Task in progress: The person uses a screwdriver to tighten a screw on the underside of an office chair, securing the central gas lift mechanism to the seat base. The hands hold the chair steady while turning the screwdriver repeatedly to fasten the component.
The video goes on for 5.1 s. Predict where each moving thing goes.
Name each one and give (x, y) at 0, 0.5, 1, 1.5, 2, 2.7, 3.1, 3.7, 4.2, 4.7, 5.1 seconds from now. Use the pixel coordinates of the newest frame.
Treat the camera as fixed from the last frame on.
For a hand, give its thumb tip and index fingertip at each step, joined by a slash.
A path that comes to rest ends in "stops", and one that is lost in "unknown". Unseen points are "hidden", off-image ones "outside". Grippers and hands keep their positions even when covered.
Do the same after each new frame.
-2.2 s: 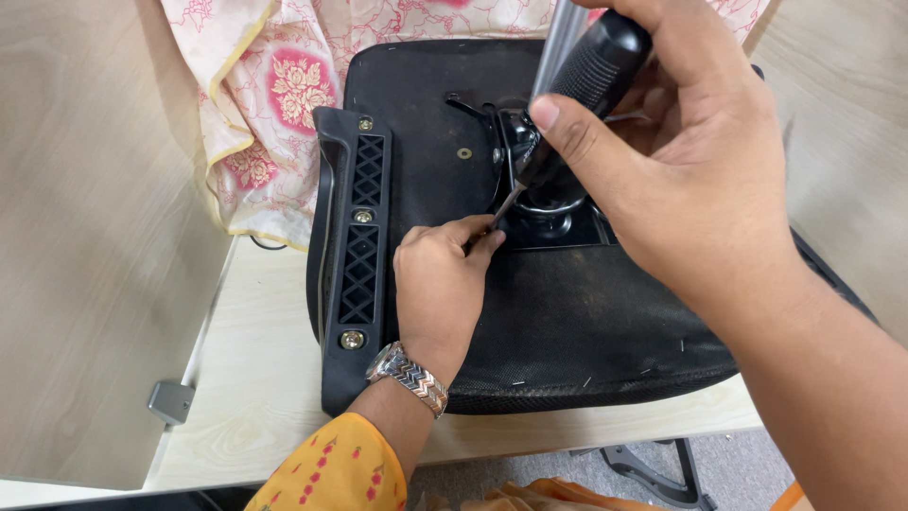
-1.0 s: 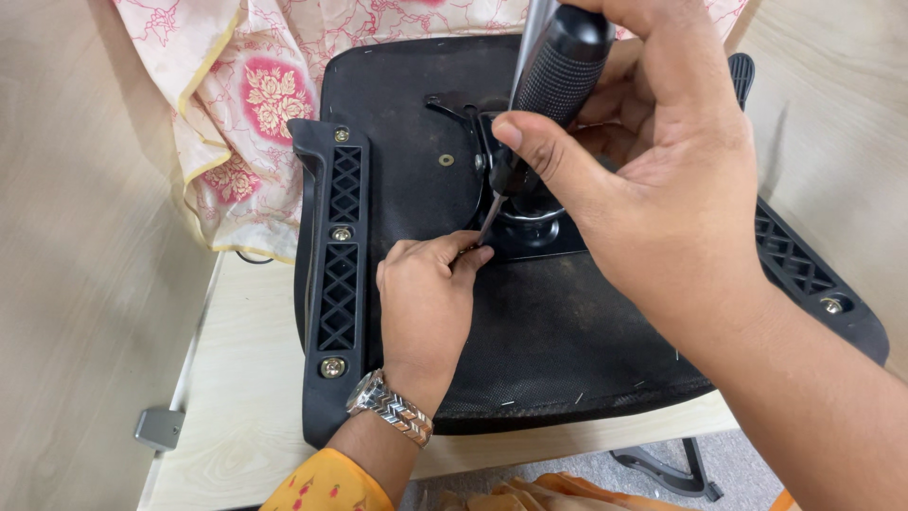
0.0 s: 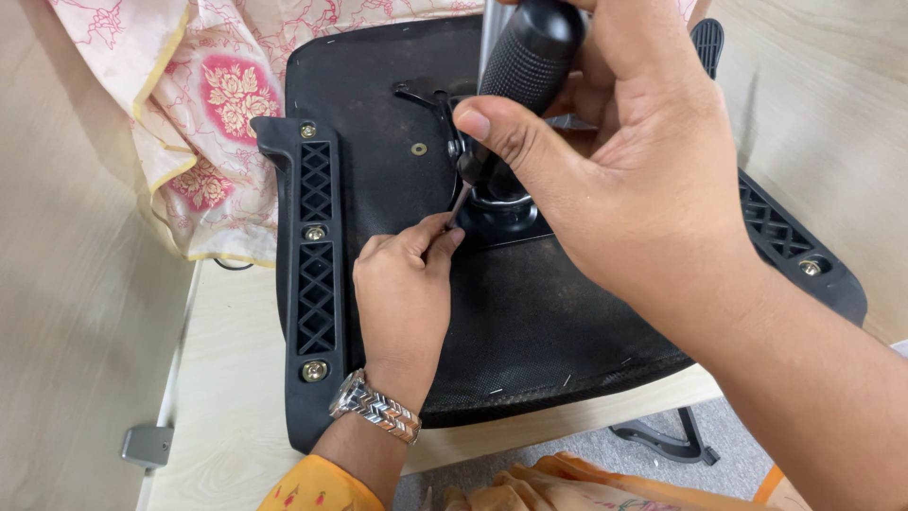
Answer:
right hand: (466, 114)/(520, 4) (490, 115)/outside (511, 100)/(529, 22) (500, 100)/(527, 12) (475, 108)/(520, 17) (504, 78)/(539, 27) (539, 84)/(555, 31) (498, 87)/outside (496, 121)/outside (495, 109)/outside (504, 98)/outside

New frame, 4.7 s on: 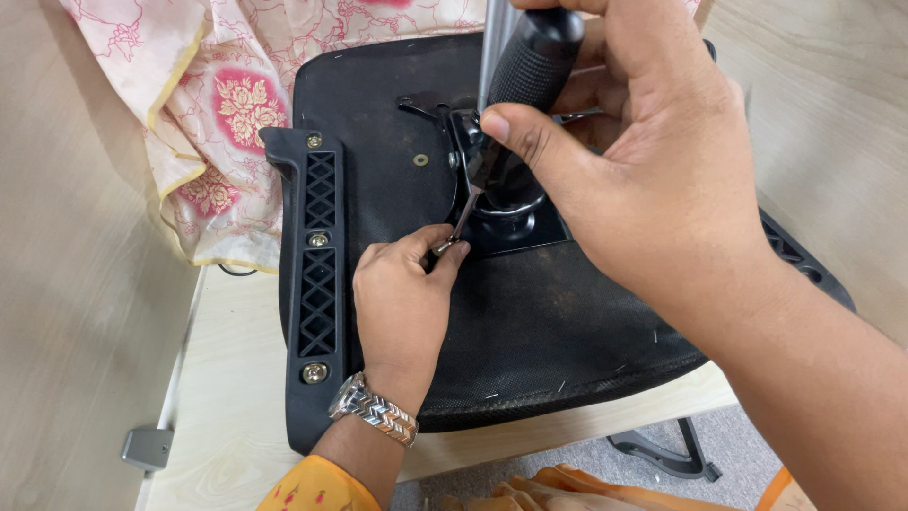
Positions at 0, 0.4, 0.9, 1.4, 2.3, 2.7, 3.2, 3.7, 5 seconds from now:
left hand: (464, 246)/(449, 235) (457, 242)/(449, 232) (457, 240)/(449, 228) (454, 240)/(450, 224) (459, 242)/(455, 227) (446, 234)/(447, 214) (451, 236)/(446, 221) stops
right hand: (495, 121)/(542, 13) (503, 110)/outside (479, 129)/(519, 20) (482, 126)/(553, 15) (499, 116)/(512, 22) (504, 115)/(543, 53) (499, 109)/(530, 27) (505, 118)/(518, 33) (518, 124)/(549, 33)

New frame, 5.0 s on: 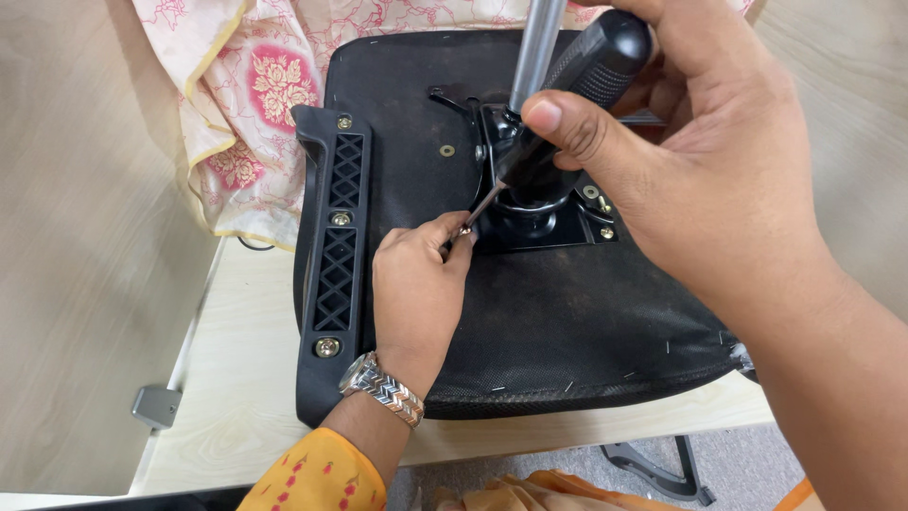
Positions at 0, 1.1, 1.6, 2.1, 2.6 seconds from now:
black-handled screwdriver: (552, 121) (533, 96) (546, 65) (539, 54) (515, 64)
brass screw: (464, 230) (461, 264) (453, 267) stops
left hand: (470, 232)/(468, 215) (476, 267)/(463, 251) (467, 267)/(447, 254) stops
right hand: (545, 116)/(584, 28) (513, 95)/(509, 23) (537, 70)/outside (517, 69)/outside (489, 108)/outside

